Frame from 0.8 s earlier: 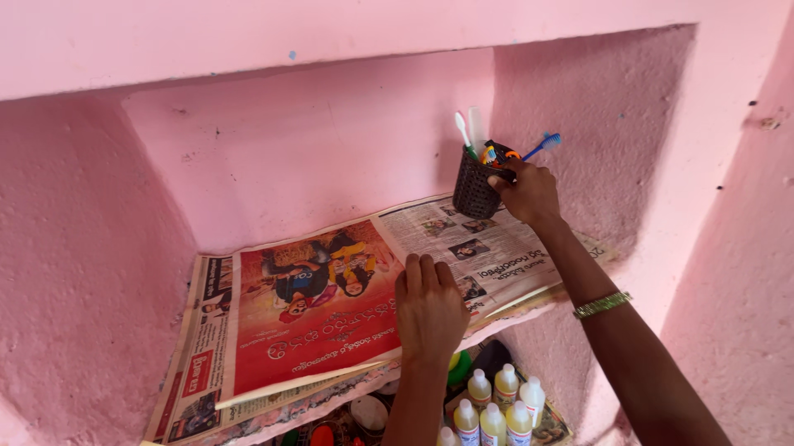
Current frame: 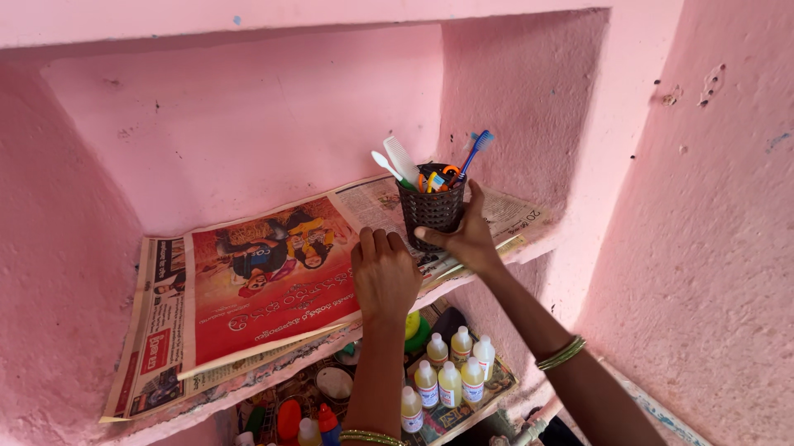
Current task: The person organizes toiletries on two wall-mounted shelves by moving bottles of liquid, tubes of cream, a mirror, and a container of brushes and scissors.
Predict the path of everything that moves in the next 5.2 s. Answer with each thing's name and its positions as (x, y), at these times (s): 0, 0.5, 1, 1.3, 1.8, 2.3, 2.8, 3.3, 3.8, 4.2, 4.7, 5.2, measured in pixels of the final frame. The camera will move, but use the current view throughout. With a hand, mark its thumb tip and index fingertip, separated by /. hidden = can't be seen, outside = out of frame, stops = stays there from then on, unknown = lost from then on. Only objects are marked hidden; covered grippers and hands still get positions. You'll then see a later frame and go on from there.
dark woven toothbrush holder with brushes and scissors: (432, 211) (431, 208) (433, 216) (427, 223) (405, 362) outside outside outside outside outside outside outside
white and red toothpaste tube: hidden hidden hidden hidden hidden outside outside outside outside outside (247, 434) (247, 434)
left hand: (399, 255)/(390, 249) (381, 256)/(369, 256) (273, 312)/(249, 304) (276, 307)/(252, 310) (273, 318)/(258, 307) outside outside outside outside outside outside outside
right hand: (418, 233)/(472, 183) (410, 240)/(468, 182) (418, 239)/(466, 184) (416, 245)/(460, 192) (411, 420)/(418, 358) outside outside outside outside outside outside/(259, 444) outside

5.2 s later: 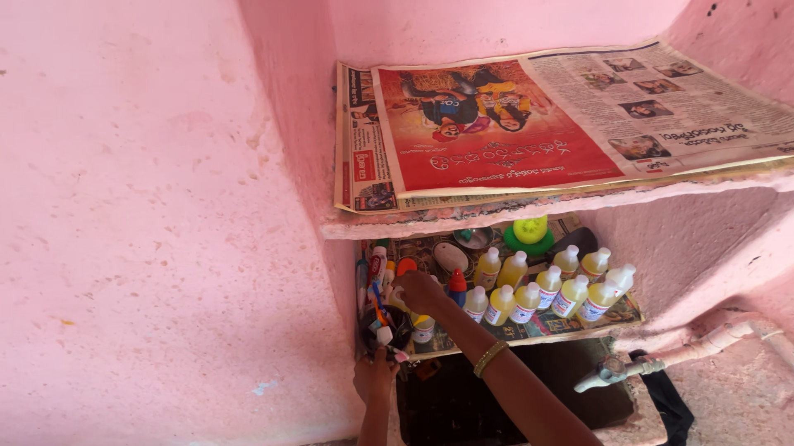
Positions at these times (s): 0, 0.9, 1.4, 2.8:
dark woven toothbrush holder with brushes and scissors: (386, 331) (386, 323) (383, 322) (398, 345)
left hand: (384, 345)/(387, 360) (381, 337)/(388, 350) (377, 334)/(386, 345) (479, 340)/(464, 321)
right hand: (399, 297)/(394, 287) (418, 292)/(416, 280) (431, 308)/(428, 305) (594, 199)/(590, 196)

